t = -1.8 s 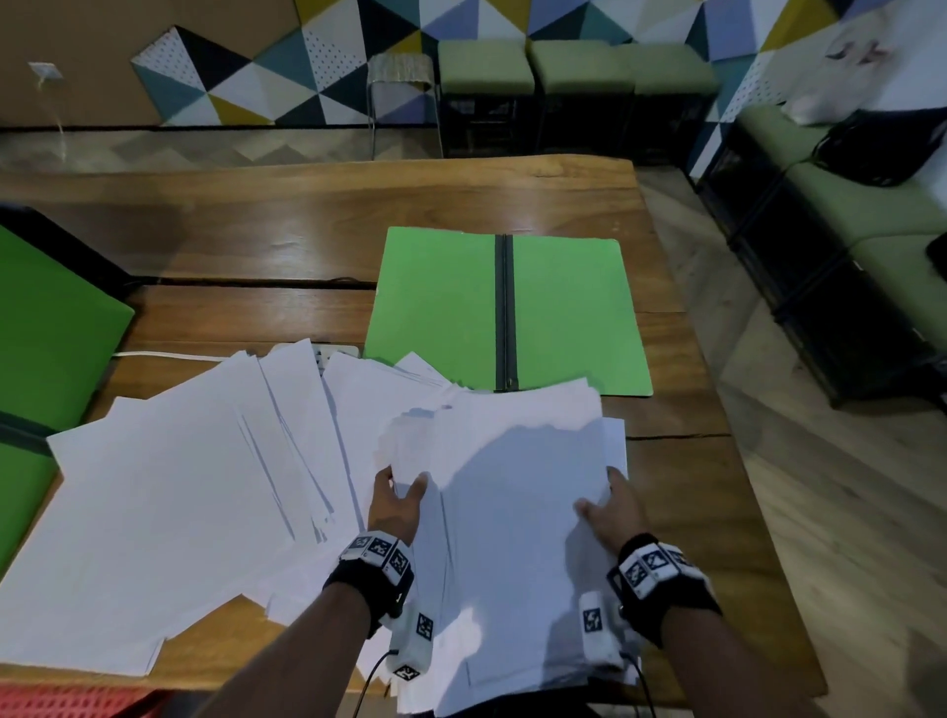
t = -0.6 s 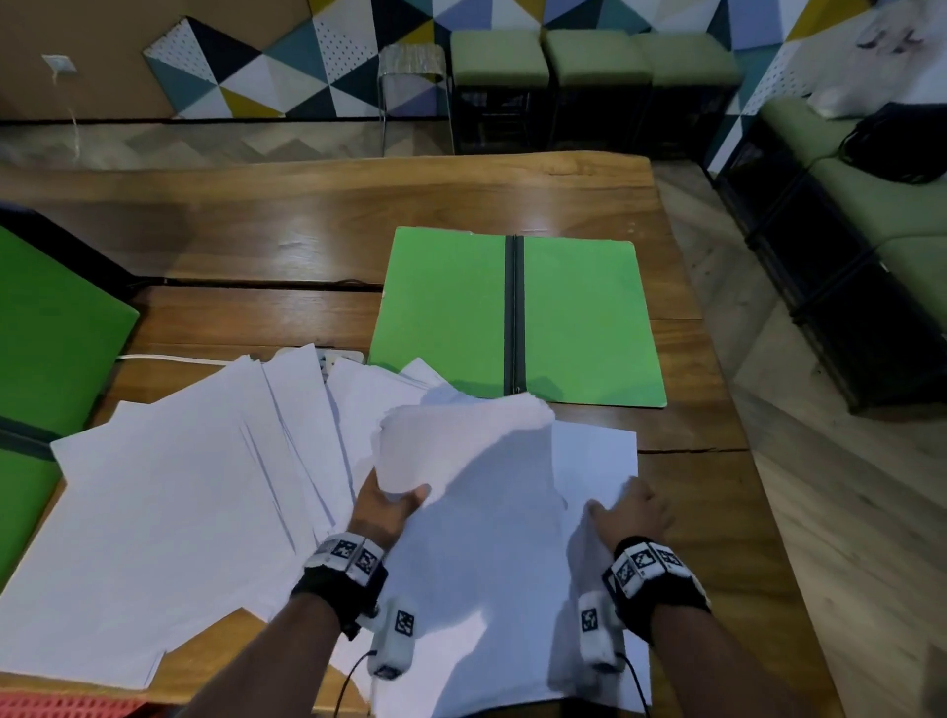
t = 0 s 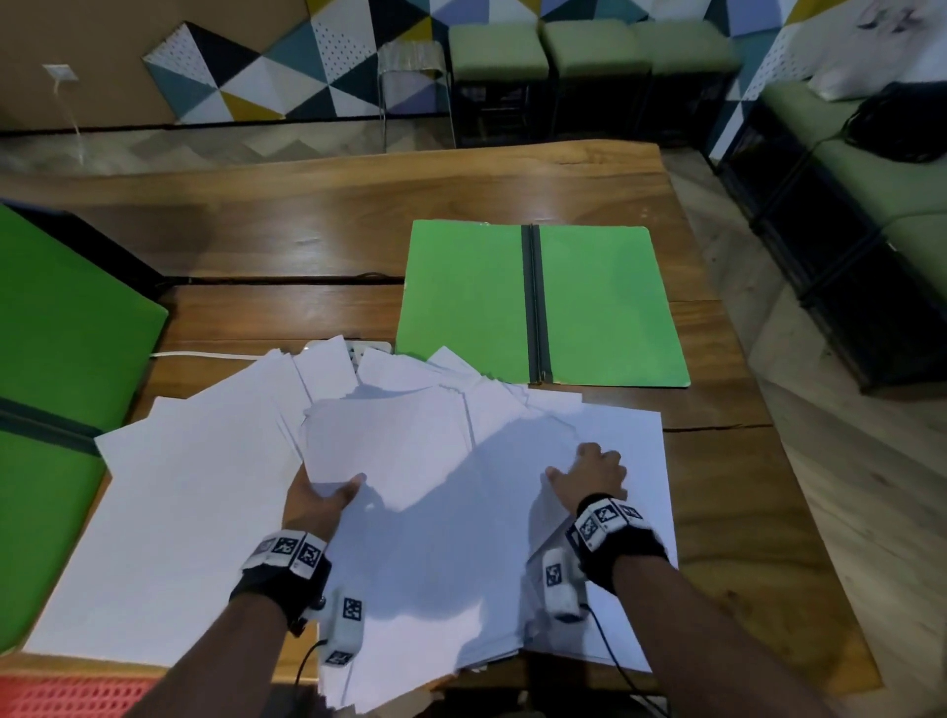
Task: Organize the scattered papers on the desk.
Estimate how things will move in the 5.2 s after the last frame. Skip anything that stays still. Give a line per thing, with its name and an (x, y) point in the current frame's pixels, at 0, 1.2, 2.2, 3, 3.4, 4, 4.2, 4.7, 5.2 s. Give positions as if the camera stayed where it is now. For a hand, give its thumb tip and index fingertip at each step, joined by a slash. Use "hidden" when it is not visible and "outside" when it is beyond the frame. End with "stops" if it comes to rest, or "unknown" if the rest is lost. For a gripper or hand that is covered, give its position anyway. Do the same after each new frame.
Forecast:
thick stack of white paper: (414, 536) (375, 537) (339, 533) (363, 539) (389, 537) stops
bunch of loose white sheets: (525, 503) (508, 488) (474, 478) (526, 500) (551, 499) (531, 498) (529, 500) (529, 497) (547, 491)
left hand: (362, 478)/(339, 456) (310, 512)/(296, 506) (275, 518)/(262, 516) (299, 516)/(291, 512) (329, 512)/(313, 497) stops
right hand: (554, 466)/(583, 452) (547, 455)/(571, 471) (505, 468)/(526, 489) (590, 472)/(612, 464) (567, 494)/(620, 483) (556, 480)/(596, 453) (549, 489)/(600, 464) (580, 485)/(584, 485) (615, 459)/(626, 465)

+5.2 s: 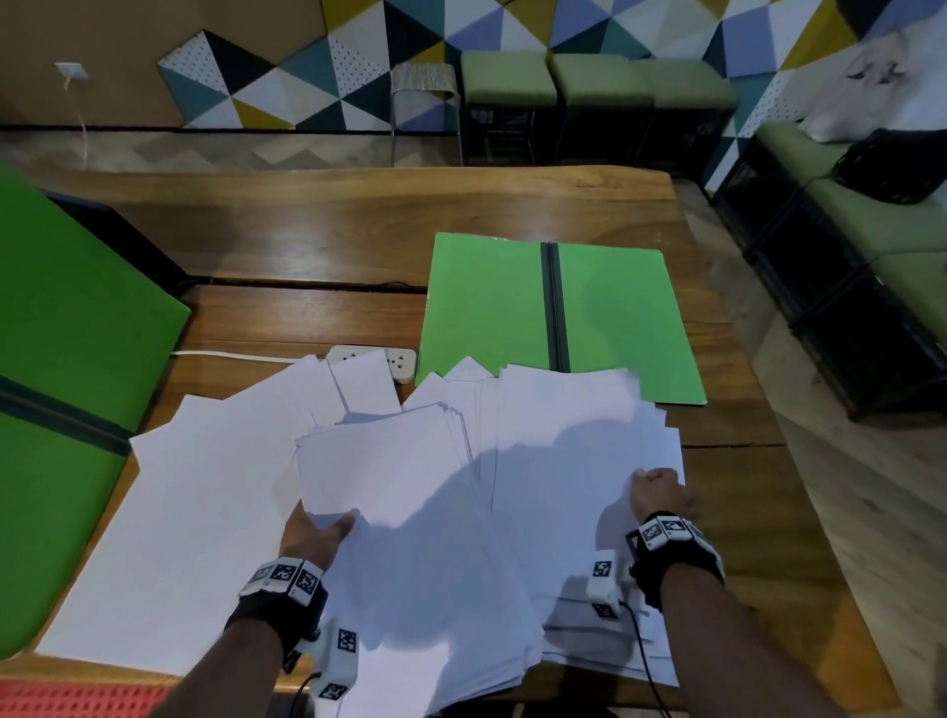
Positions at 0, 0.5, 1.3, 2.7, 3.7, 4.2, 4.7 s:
bunch of loose white sheets: (568, 503) (566, 499) (583, 510) (569, 451) hidden hidden hidden
left hand: (356, 516)/(337, 498) (356, 516)/(334, 497) (355, 515)/(336, 497) (362, 512)/(351, 496) (336, 480)/(308, 472) (342, 481)/(327, 473) (348, 483)/(307, 473)
right hand: (638, 472)/(647, 479) (618, 476)/(641, 467) (617, 511)/(663, 494) (624, 453)/(631, 424) (468, 481)/(500, 447) (488, 481)/(486, 463) (449, 472)/(480, 442)

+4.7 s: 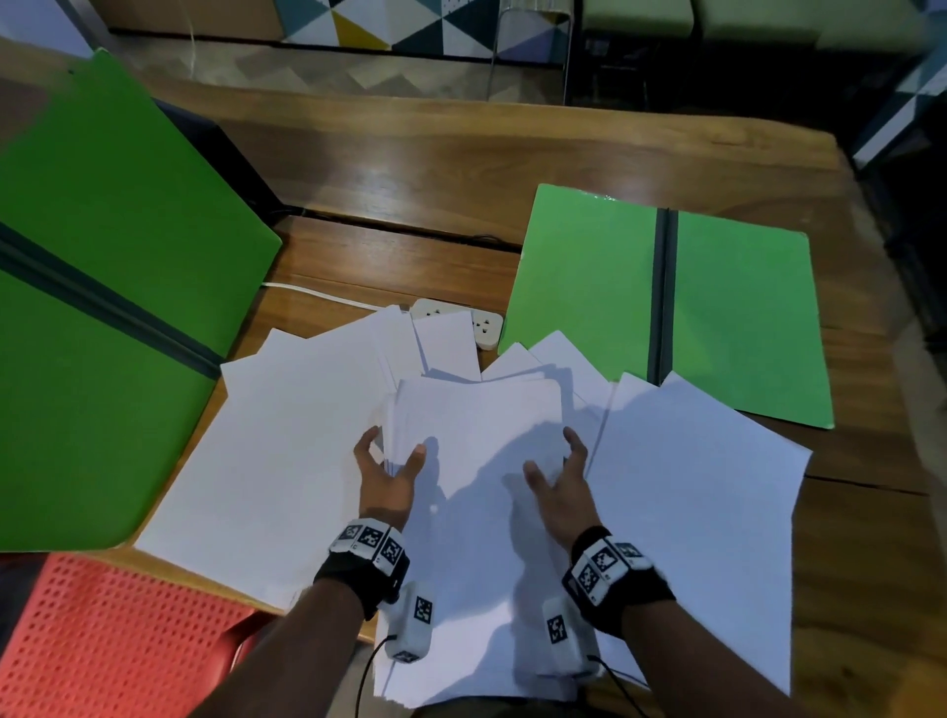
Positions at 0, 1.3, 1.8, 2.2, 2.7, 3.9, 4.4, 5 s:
thick stack of white paper: (479, 530) (479, 517) (480, 520) (480, 516) (484, 517) (495, 521) (494, 524) (501, 533)
bunch of loose white sheets: (695, 521) (695, 521) (695, 521) (695, 521) (695, 521) (679, 539) (677, 533) (837, 432)
left hand: (421, 447)/(381, 429) (426, 387)/(412, 372) (422, 374)/(421, 387) (407, 383)/(411, 382) (413, 375)/(413, 388) (457, 458)/(435, 432) (455, 468)/(421, 454) (454, 470)/(419, 454)
right hand: (527, 458)/(562, 429) (531, 410)/(570, 382) (506, 413)/(500, 377) (528, 389)/(545, 362) (511, 399)/(527, 380) (736, 510)/(791, 513) (735, 516)/(772, 507) (915, 438)/(943, 398)

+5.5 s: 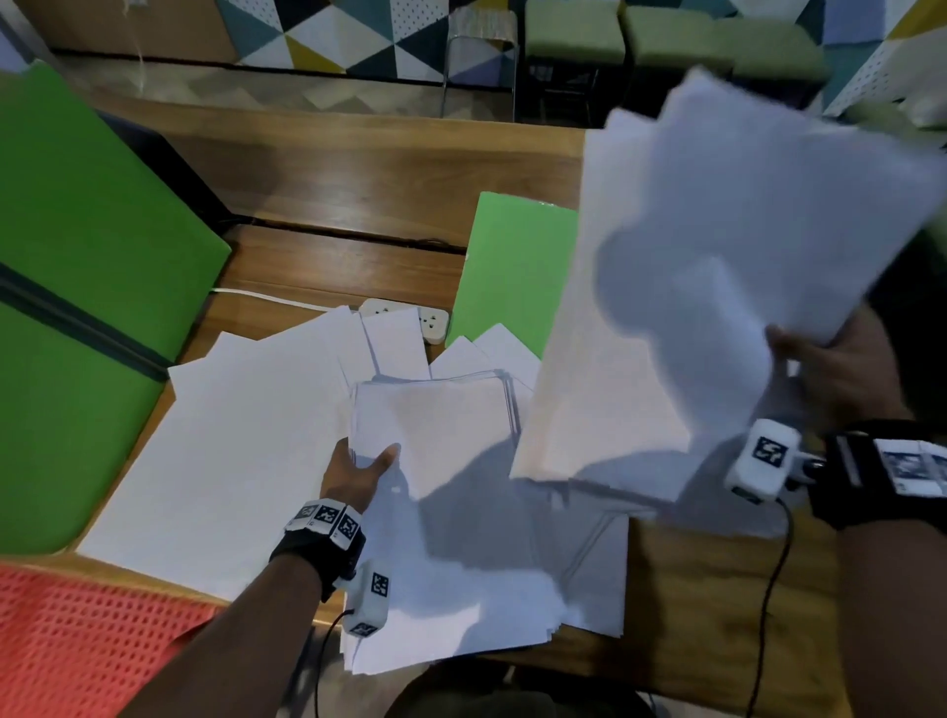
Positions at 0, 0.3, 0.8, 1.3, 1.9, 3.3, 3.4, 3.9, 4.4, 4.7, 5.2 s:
thick stack of white paper: (447, 511) (392, 534) (449, 503) stops
bunch of loose white sheets: (710, 311) (507, 442) hidden hidden hidden hidden hidden hidden hidden hidden hidden
left hand: (395, 444)/(364, 440) (373, 429)/(358, 438) (373, 440)/(336, 418) (403, 443)/(350, 402) (390, 401)/(343, 368) (388, 362)/(377, 374) (392, 368)/(377, 370) (404, 379)/(395, 376) (395, 373)/(386, 374) (403, 378)/(395, 375) (402, 378)/(402, 378)
right hand: (770, 327)/(788, 288) (542, 415)/(563, 383) (499, 455)/(529, 422) (512, 428)/(533, 396) (492, 440)/(530, 409) (546, 478)/(534, 459) (545, 478)/(530, 461) (533, 452)/(531, 449) (530, 484)/(527, 454) (512, 468)/(525, 430) (524, 419)/(523, 381)

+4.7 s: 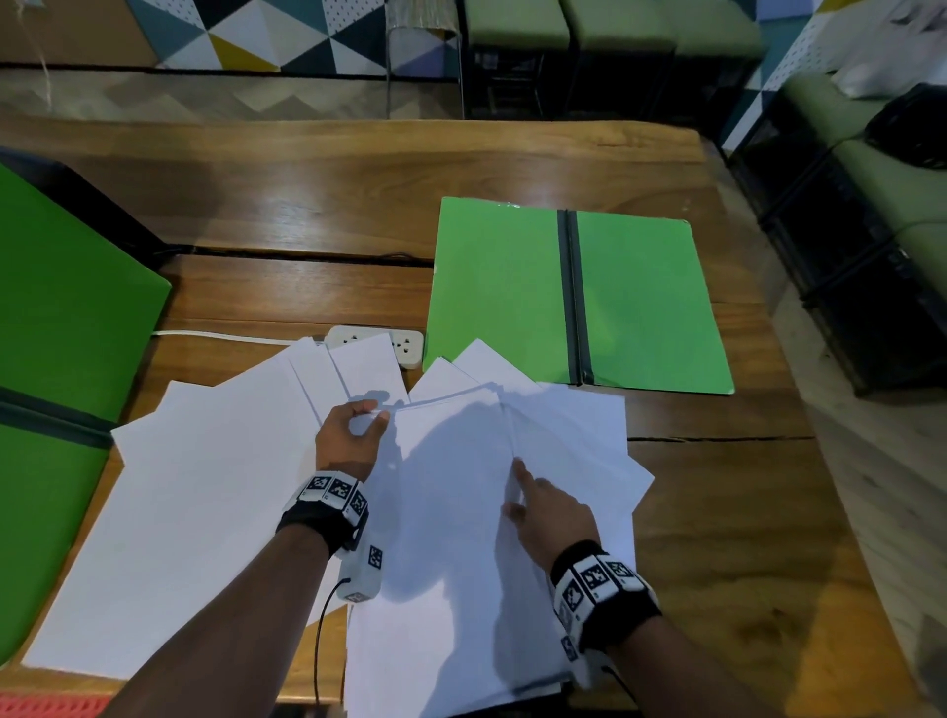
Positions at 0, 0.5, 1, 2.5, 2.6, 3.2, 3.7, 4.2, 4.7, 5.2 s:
thick stack of white paper: (444, 545) (448, 540) (440, 537) (418, 552) (418, 549) (418, 548) (418, 548) (423, 557) (402, 580) (417, 565)
thin bunch of white sheets: (574, 456) (574, 456) (574, 456) (525, 470) (533, 465) (529, 467) (525, 468) (586, 382) (461, 524) hidden
left hand: (382, 413)/(372, 410) (381, 413)/(381, 412) (380, 404)/(376, 409) (348, 493)/(322, 484) (349, 494)/(323, 486) (350, 491)/(314, 484) (349, 491)/(315, 482) (351, 489)/(318, 482) (303, 474)/(265, 457) (302, 470)/(268, 448)
right hand: (510, 498)/(518, 455) (516, 443)/(510, 401) (466, 422)/(459, 397) (559, 428)/(558, 414) (582, 423)/(580, 410) (544, 455)/(574, 410) (543, 443)/(566, 415) (636, 349)/(638, 332) (510, 491)/(529, 451) (465, 502)/(487, 450)

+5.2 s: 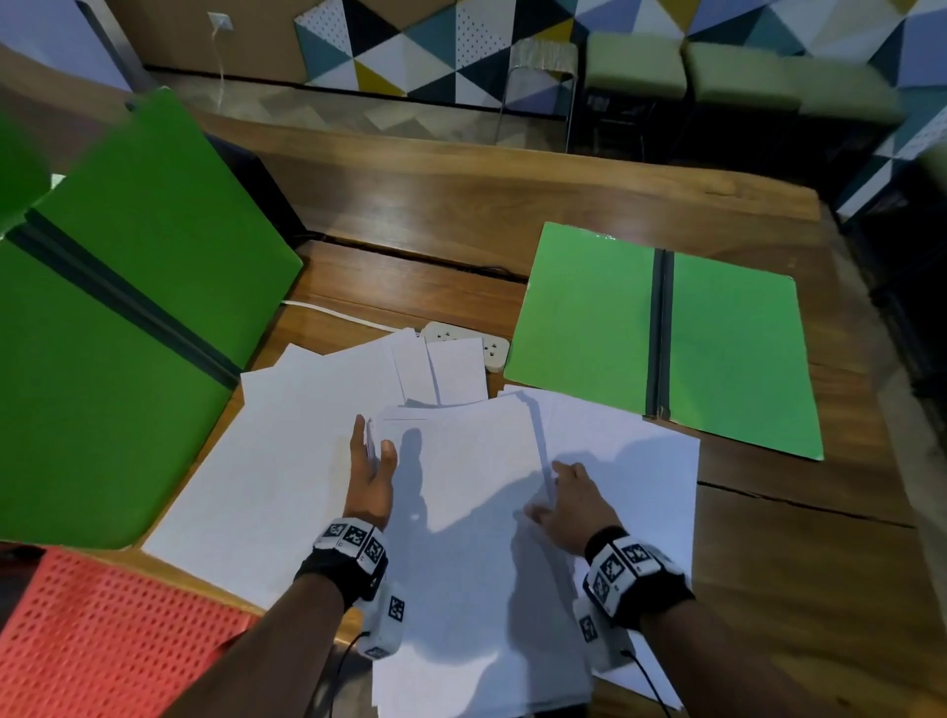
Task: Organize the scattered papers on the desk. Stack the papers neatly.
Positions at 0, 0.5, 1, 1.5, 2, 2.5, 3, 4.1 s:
thick stack of white paper: (473, 551) (470, 537) (460, 530) (479, 534) (486, 548) (469, 556) (466, 555) (479, 562)
small pile of white sheets: (629, 503) (629, 503) (629, 503) (603, 512) (598, 512) (580, 496) (581, 490) hidden
left hand: (389, 439)/(363, 415) (404, 409)/(400, 401) (415, 416)/(406, 411) (430, 448)/(405, 426) (435, 480)/(419, 450) (413, 494)/(396, 473) (409, 495)/(390, 471) (401, 478)/(388, 471)
right hand: (527, 503)/(554, 461) (508, 426)/(497, 379) (484, 417)/(494, 391) (615, 423)/(638, 412) (625, 517)/(660, 483) (601, 505)/(659, 502) (624, 502)/(632, 479) (549, 535)/(565, 477)

